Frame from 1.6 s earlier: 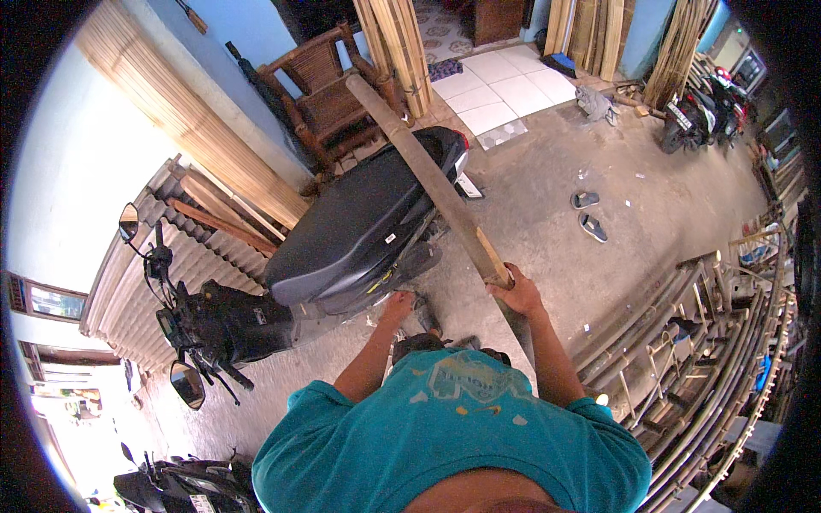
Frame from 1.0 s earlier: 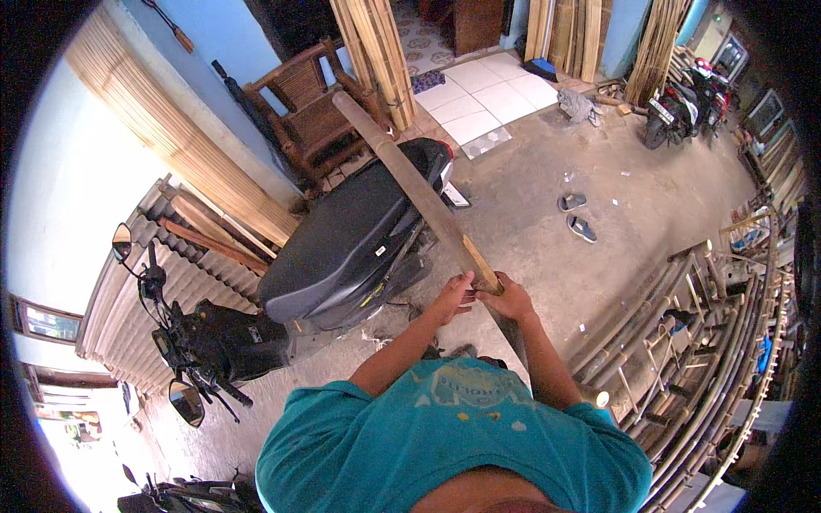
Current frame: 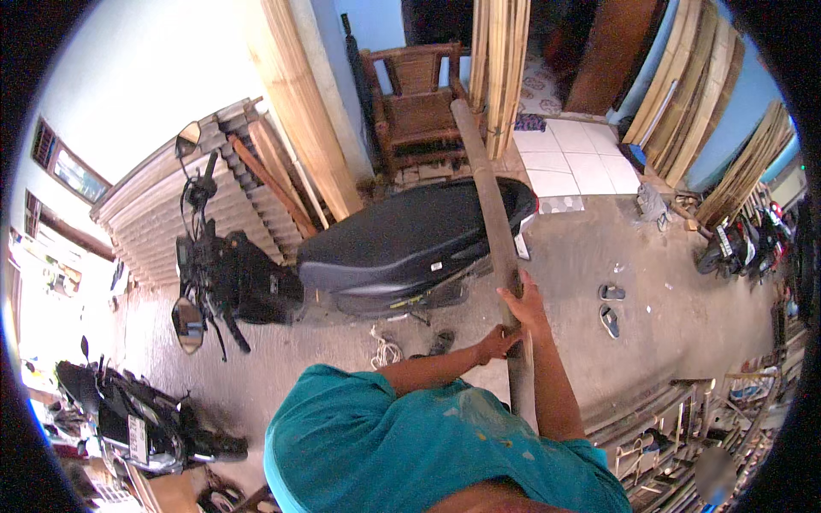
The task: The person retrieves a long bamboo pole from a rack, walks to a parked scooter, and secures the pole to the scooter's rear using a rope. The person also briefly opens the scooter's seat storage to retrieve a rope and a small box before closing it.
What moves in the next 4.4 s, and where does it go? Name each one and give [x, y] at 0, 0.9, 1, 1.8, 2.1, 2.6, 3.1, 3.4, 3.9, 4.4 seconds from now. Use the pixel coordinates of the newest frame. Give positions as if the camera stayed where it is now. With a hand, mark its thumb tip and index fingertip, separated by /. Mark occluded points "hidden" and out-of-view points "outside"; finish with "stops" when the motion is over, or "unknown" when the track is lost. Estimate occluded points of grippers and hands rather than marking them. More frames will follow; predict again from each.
long bamboo pole: [511, 285] [501, 262] [502, 261] [500, 258] [502, 259] [501, 269] [499, 285] [505, 297] [499, 292] [499, 287]
left hand: [521, 340]/[511, 330] [469, 188]/[460, 176] [472, 183]/[461, 170] [486, 161]/[469, 136] [487, 158]/[469, 136] [481, 293]/[479, 283] [507, 335]/[503, 316] [517, 316]/[507, 311] [505, 292]/[502, 295] [511, 304]/[492, 295]
right hand: [498, 291]/[522, 267] [494, 284]/[519, 251] [494, 284]/[519, 251] [490, 286]/[518, 259] [492, 283]/[520, 256] [487, 284]/[517, 261] [507, 283]/[524, 272] [575, 358]/[578, 359] [546, 423]/[538, 416] [524, 430]/[521, 419]

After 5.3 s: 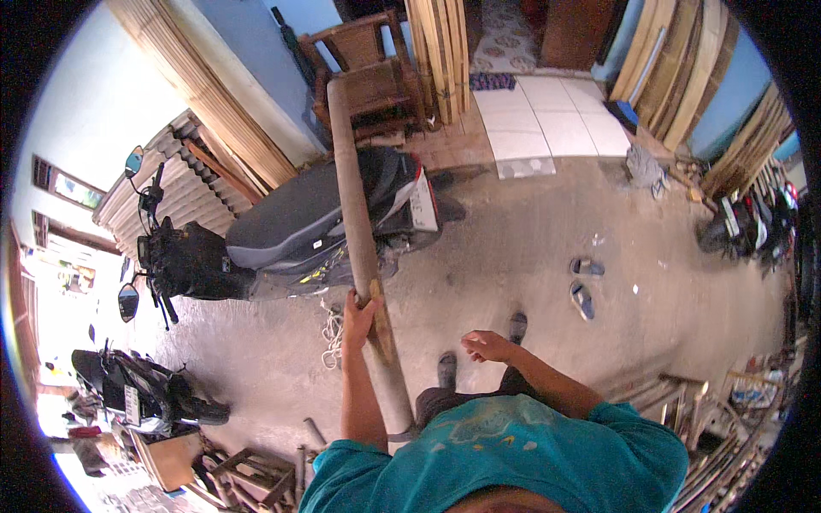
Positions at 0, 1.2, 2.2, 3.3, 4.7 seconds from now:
long bamboo pole: [363, 263] [439, 149] [533, 112] [570, 81] [611, 169]
left hand: [378, 299]/[360, 290] [455, 178]/[440, 173] [541, 116]/[528, 120] [583, 80]/[569, 81] [644, 159]/[635, 177]
right hand: [463, 341]/[462, 345] [574, 27]/[562, 21] [617, 15]/[614, 14] [609, 86]/[616, 86] [515, 125]/[502, 120]

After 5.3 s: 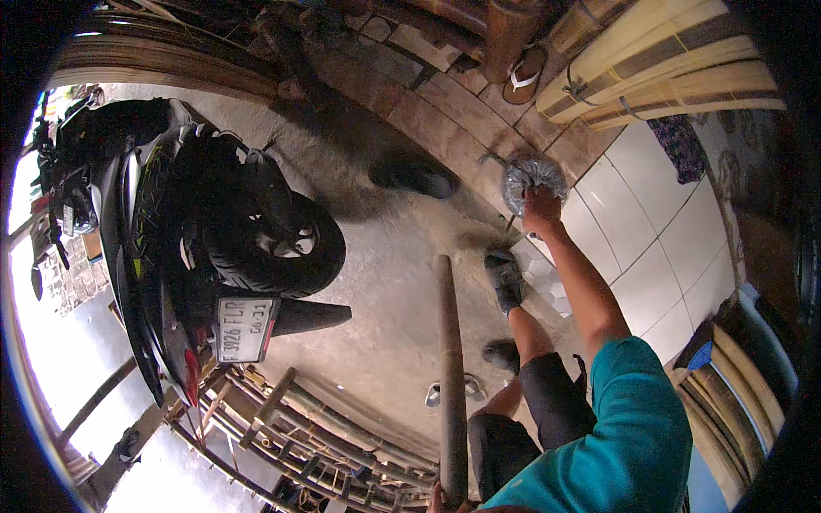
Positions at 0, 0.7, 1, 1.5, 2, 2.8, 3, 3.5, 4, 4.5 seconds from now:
long bamboo pole: [453, 430] [413, 431] [409, 427] [418, 428] [419, 432] [359, 468] [315, 477] [204, 437] [160, 373] [156, 349]
filled gray plastic bag: [532, 183] [546, 212] [528, 191] [519, 181] [457, 218] [296, 304] stops
left hand: [472, 483]/[442, 465] [417, 485]/[392, 461] [412, 481]/[387, 457] [426, 476]/[402, 456] [427, 479]/[404, 459] outside/[341, 496] outside/[298, 492] [223, 468]/[197, 448] [183, 415]/[164, 395] [161, 376]/[147, 346]
right hand: [529, 206]/[529, 184] [551, 233]/[559, 237] [562, 190]/[573, 170] [511, 183]/[540, 177] [462, 229]/[467, 214] [501, 252]/[499, 237] [484, 295]/[510, 267] [153, 327]/[207, 286] [115, 274]/[168, 231] [120, 239]/[166, 217]

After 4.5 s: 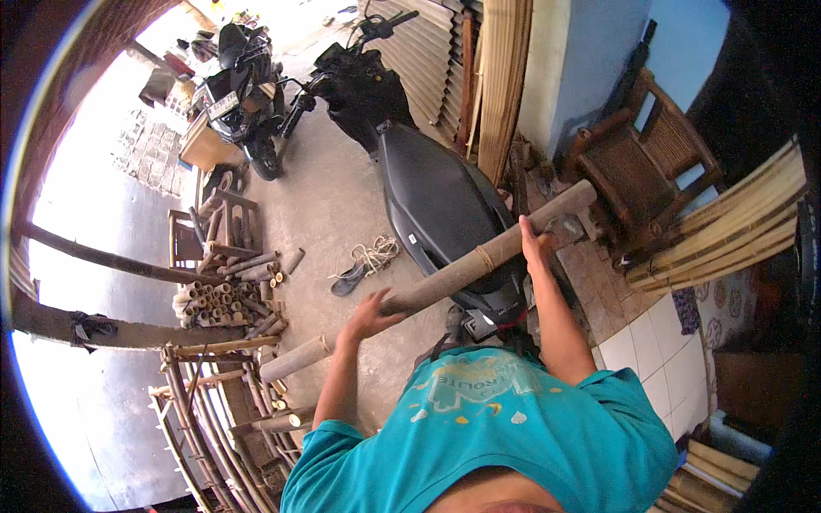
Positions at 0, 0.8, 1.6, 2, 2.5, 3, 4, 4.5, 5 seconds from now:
long bamboo pole: [423, 294] [468, 261] [493, 261] [493, 264] [492, 263] [483, 269] [486, 261] [475, 267] [488, 267]
black rubber strap: hidden hidden [553, 272] [534, 286] [529, 280] [519, 278] [504, 238] [509, 230] [519, 235]
left hand: [401, 317]/[388, 287] [501, 267]/[483, 250] [526, 255]/[505, 242] [528, 255]/[510, 243] [532, 261]/[507, 256] [528, 268]/[503, 261] [493, 225]/[498, 219] [513, 236]/[497, 215] [519, 279]/[514, 245]
right hand: [523, 216]/[537, 231] [552, 234]/[561, 247] [558, 276]/[561, 275] [537, 286]/[535, 278] [524, 274]/[516, 266] [515, 282]/[508, 266] [513, 249]/[516, 234] [510, 239]/[512, 232] [522, 236]/[523, 236]

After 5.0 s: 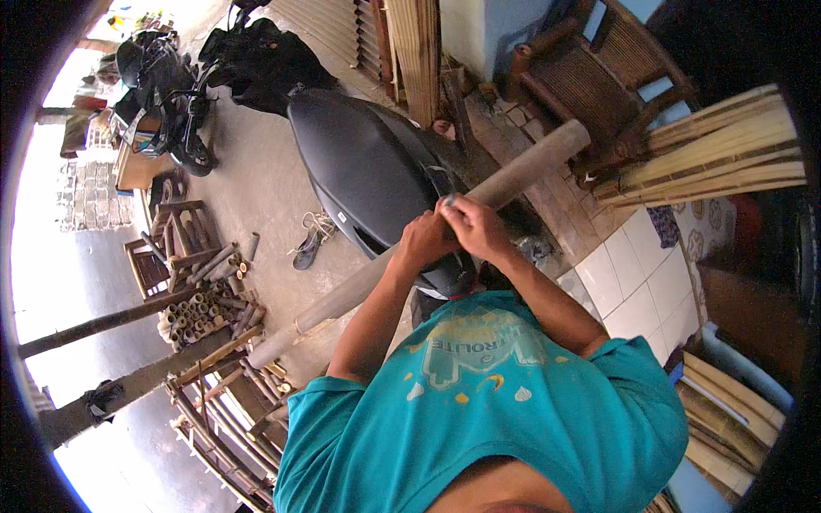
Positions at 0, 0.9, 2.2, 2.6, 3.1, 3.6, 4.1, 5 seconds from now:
black rubber strap: [449, 201] [484, 230] [560, 256] [460, 237] [461, 237] [471, 230] [475, 231] [467, 239]
left hand: [460, 246]/[448, 208] [466, 242]/[445, 211] [465, 239]/[439, 215] [461, 244]/[440, 224] [462, 252]/[449, 239] [457, 238]/[435, 203] [459, 233]/[427, 180] [459, 229]/[422, 199]
right hand: [449, 210]/[451, 207] [507, 241]/[509, 235] [612, 245]/[604, 249] [461, 261]/[461, 250] [467, 244]/[452, 230] [484, 227]/[477, 235] [513, 244]/[519, 241] [488, 241]/[486, 235]

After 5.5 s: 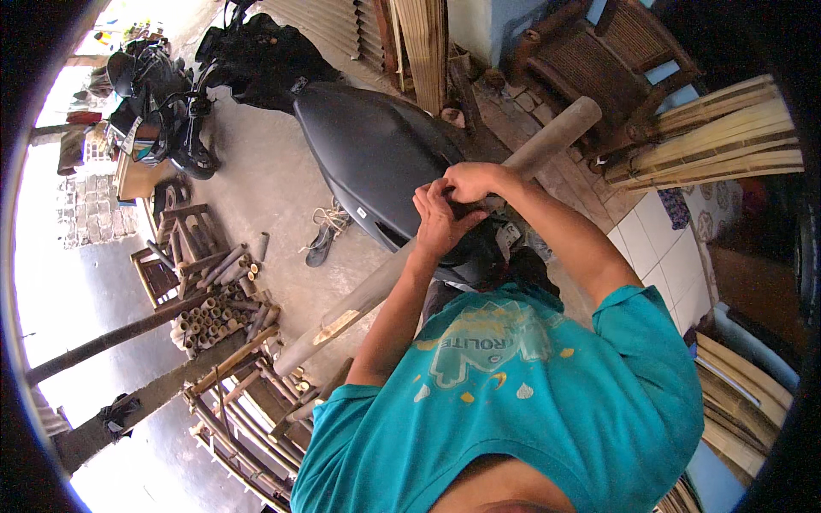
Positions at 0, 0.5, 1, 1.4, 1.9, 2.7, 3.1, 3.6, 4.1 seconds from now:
black rubber strap: [459, 205] [406, 144] [469, 165] [477, 202] [455, 180] [449, 175] [435, 155] [470, 206] [479, 218]
left hand: [484, 217]/[443, 177] [485, 216]/[447, 177] [487, 218]/[459, 196] [479, 217]/[460, 194] [494, 224]/[454, 198] [496, 230]/[466, 191] [492, 222]/[464, 204] [474, 225]/[459, 195] [472, 226]/[458, 194]
right hand: [450, 196]/[446, 192] [287, 58]/[309, 72] [409, 76]/[437, 52] [491, 229]/[496, 211] [424, 131]/[428, 144] [392, 141]/[408, 152] [457, 139]/[470, 130] [485, 222]/[492, 206] [499, 240]/[494, 231]

